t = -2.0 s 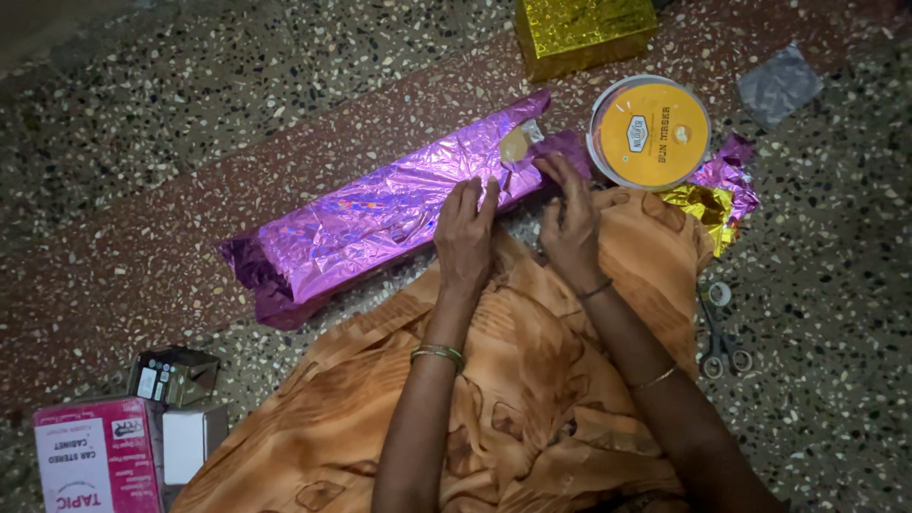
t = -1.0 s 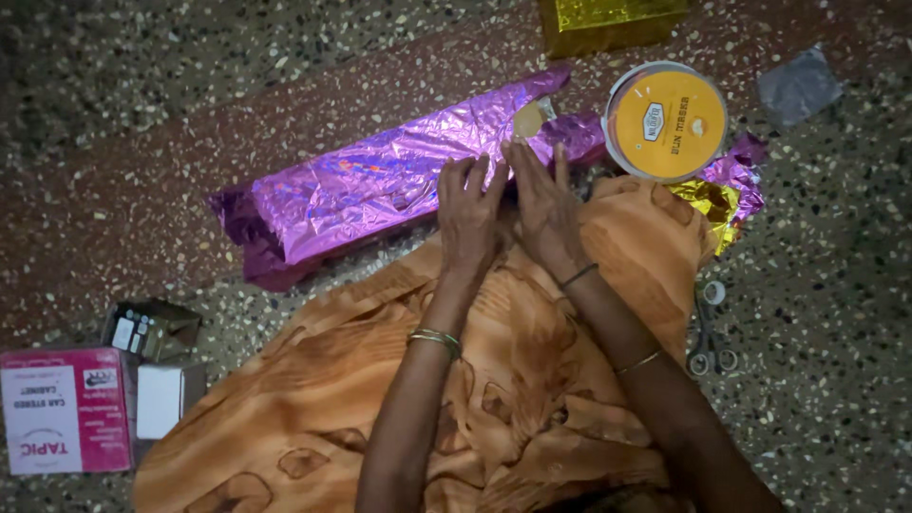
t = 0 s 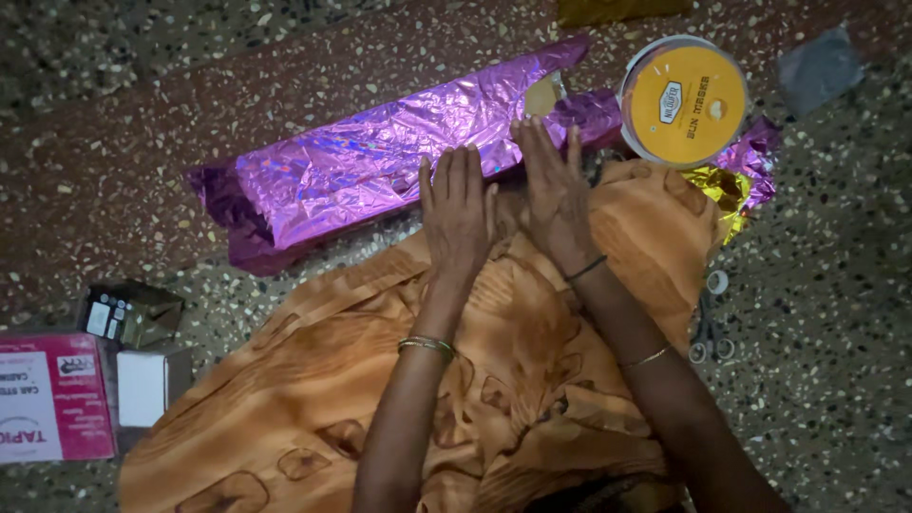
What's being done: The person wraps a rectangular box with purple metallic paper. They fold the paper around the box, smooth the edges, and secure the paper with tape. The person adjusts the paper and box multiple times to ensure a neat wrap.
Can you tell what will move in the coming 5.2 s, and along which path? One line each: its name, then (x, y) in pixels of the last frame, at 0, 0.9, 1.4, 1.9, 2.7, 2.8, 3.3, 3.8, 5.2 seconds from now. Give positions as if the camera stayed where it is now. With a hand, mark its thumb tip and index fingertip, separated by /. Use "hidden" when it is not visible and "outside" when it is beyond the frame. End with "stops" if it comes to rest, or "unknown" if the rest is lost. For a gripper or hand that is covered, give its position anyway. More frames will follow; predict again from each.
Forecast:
long box in purple metallic paper: (388, 157) (423, 160) (409, 161) (408, 161) (406, 161) stops
round yellow container lid: (685, 104) (685, 104) (668, 115) (675, 109) (653, 117) (653, 119) (653, 119) (673, 109) (668, 113)
right hand: (514, 188)/(524, 125) (673, 137)/(702, 106) (696, 122)/(734, 102) (715, 121)/(751, 99) (716, 132)/(728, 117) (720, 137)/(728, 123) (690, 162)/(704, 154) (718, 144)/(733, 132) (723, 131)/(739, 113)

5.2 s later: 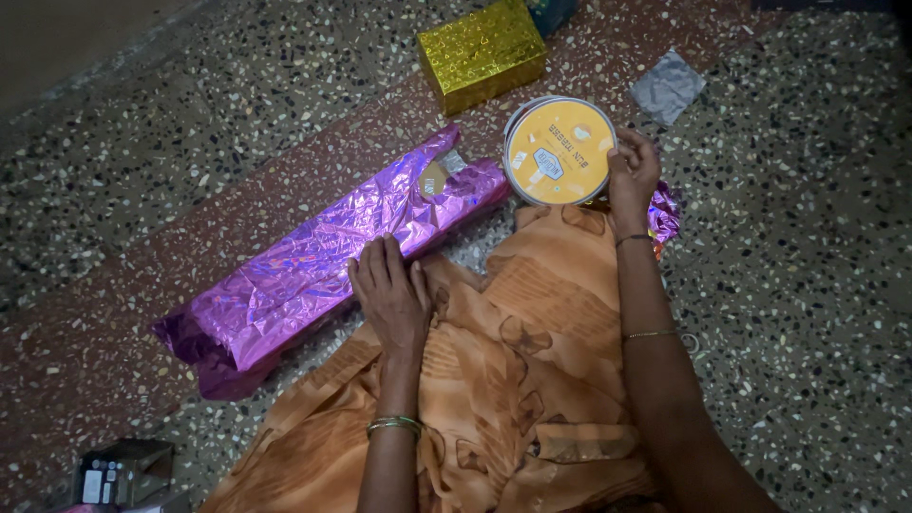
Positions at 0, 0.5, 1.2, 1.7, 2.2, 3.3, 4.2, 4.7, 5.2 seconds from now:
right hand: (613, 153)/(621, 135) (622, 150)/(633, 137) (616, 154)/(626, 134) (565, 145)/(561, 132) (538, 156)/(530, 145) (540, 150)/(540, 147) (545, 141)/(543, 139) (524, 155)/(522, 148) (405, 225)/(392, 223)

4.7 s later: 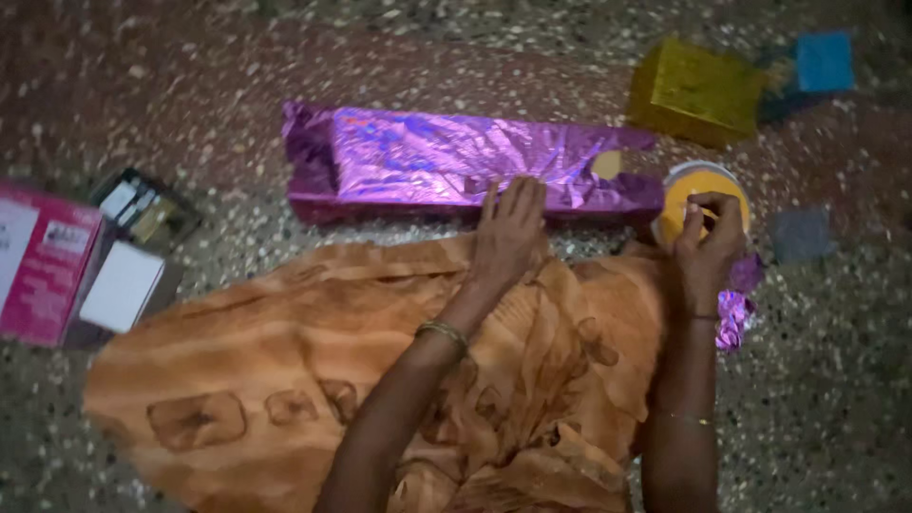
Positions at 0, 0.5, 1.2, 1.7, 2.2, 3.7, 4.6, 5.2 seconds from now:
long box in purple metallic paper: (470, 167) (453, 158) (453, 155) (454, 155) (453, 156) (450, 158) (475, 169) (493, 184)
left hand: (539, 222)/(539, 180) (535, 220)/(542, 183) (536, 217)/(544, 183) (539, 216)/(546, 184) (542, 219)/(550, 185) (532, 225)/(540, 197) (537, 229)/(542, 204) (538, 237)/(547, 201)
right hand: (694, 204)/(698, 198) (571, 186)/(567, 176) (564, 172)/(561, 165) (561, 169)/(557, 161) (557, 167)/(556, 156) (556, 185)/(549, 168) (636, 190)/(635, 172) (697, 211)/(694, 200)

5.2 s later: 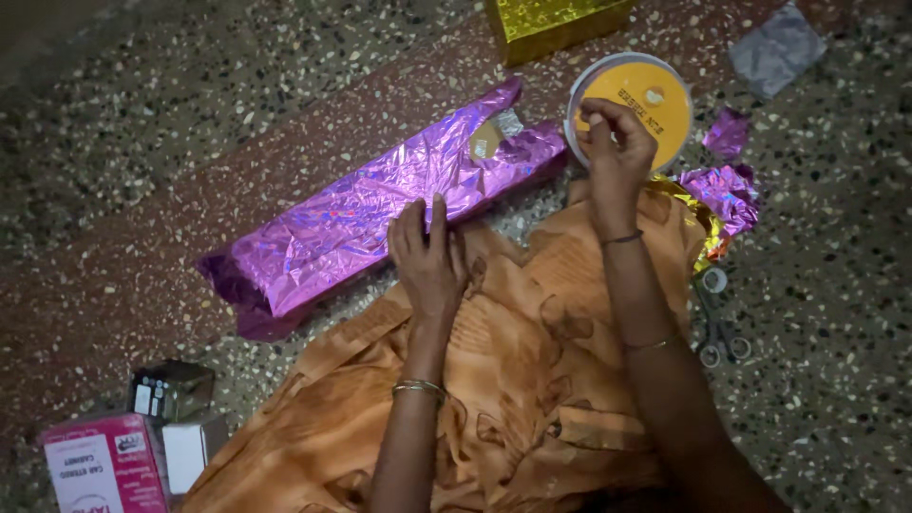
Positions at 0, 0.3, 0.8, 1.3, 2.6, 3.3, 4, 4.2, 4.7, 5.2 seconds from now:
long box in purple metallic paper: (382, 211) (383, 211) (378, 212) (373, 214) (372, 210) (361, 208) stops
round yellow container lid: (633, 115) (633, 115) (633, 115) (633, 115) (624, 113) (474, 189) (378, 295) (357, 310) (310, 339) (320, 338)
left hand: (456, 231)/(437, 197) (461, 230)/(440, 195) (455, 236)/(448, 196) (453, 240)/(444, 200) (449, 238)/(436, 202) (405, 241)/(404, 212) (376, 237)/(397, 248) (372, 244)/(393, 254) (378, 257)/(393, 265) (384, 255)/(399, 267)
right hand: (596, 116)/(588, 106) (578, 129)/(569, 120) (585, 138)/(582, 122) (604, 147)/(620, 124) (669, 116)/(681, 112) (554, 167)/(562, 145) (477, 234)/(476, 205) (466, 235)/(469, 208) (398, 299)/(385, 278) (409, 297)/(409, 290)

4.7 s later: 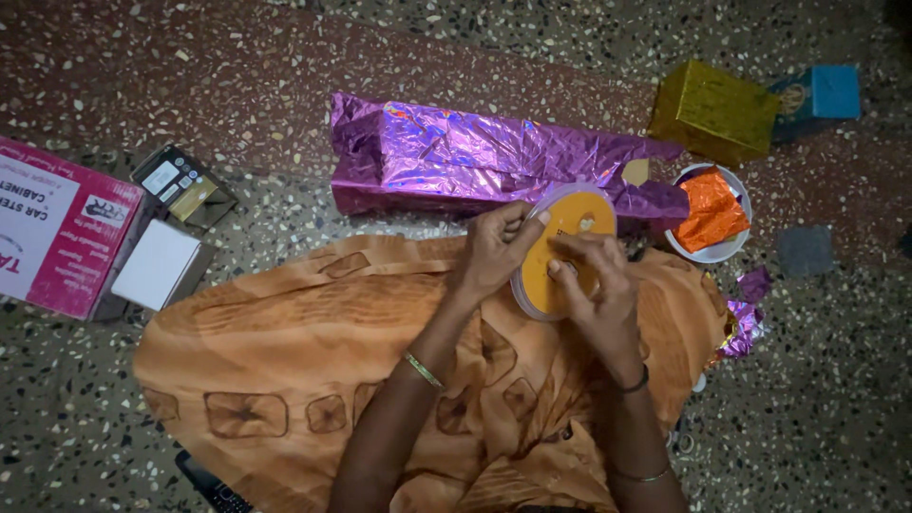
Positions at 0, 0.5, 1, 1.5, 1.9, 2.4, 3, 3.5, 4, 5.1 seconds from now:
round yellow container lid: (566, 252) (571, 257) (599, 253) (809, 209) (737, 204) (691, 201) stops
left hand: (543, 218)/(541, 233) (543, 220)/(541, 237) (531, 218)/(539, 225) (489, 223)/(500, 229) (445, 204)/(450, 207) (352, 130)/(347, 124) (339, 130)/(288, 118) (346, 134)/(317, 115) (339, 142)/(311, 116) (335, 151)/(337, 159)
right hand: (556, 264)/(559, 240) (560, 268)/(564, 262) (639, 280)/(642, 272) (793, 260)/(802, 259) (744, 243)/(749, 242) (748, 244)/(757, 244) (430, 246)/(433, 236) (412, 227)/(410, 222) (425, 212)/(409, 187) (426, 211)/(406, 183)

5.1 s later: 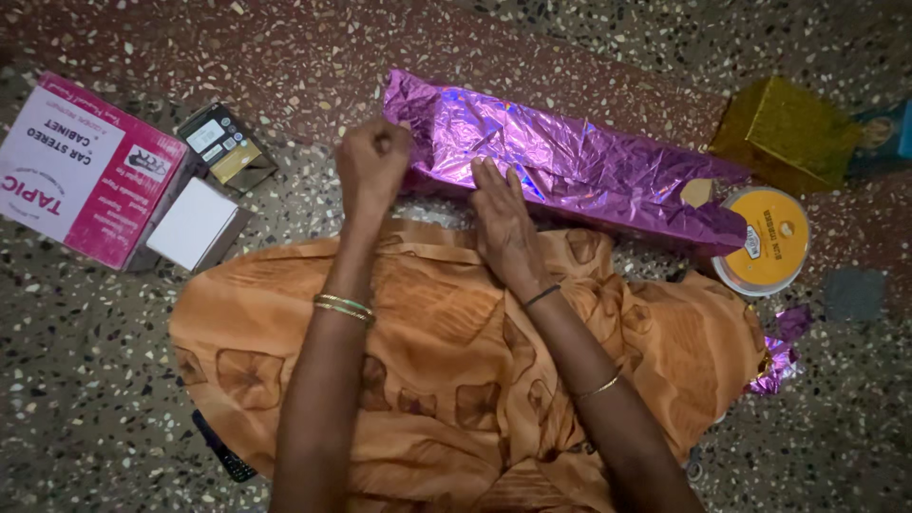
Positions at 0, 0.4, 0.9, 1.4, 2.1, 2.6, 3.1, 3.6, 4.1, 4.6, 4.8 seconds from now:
left hand: (402, 131)/(401, 140) (412, 127)/(426, 150) (428, 133)/(416, 140) (438, 136)/(421, 128) (422, 122)/(426, 133) (429, 124)/(428, 135) (430, 125)/(426, 138) (430, 127)/(424, 142) (431, 121)/(426, 137) (446, 136)/(428, 144) (446, 138)/(430, 144)
right hand: (484, 206)/(471, 175) (486, 208)/(473, 179) (486, 206)/(473, 178) (485, 204)/(474, 180) (487, 203)/(474, 182) (487, 203)/(476, 183) (482, 203)/(475, 186) (477, 203)/(476, 194) (489, 203)/(478, 184) (483, 202)/(476, 184) (480, 199)/(474, 171)

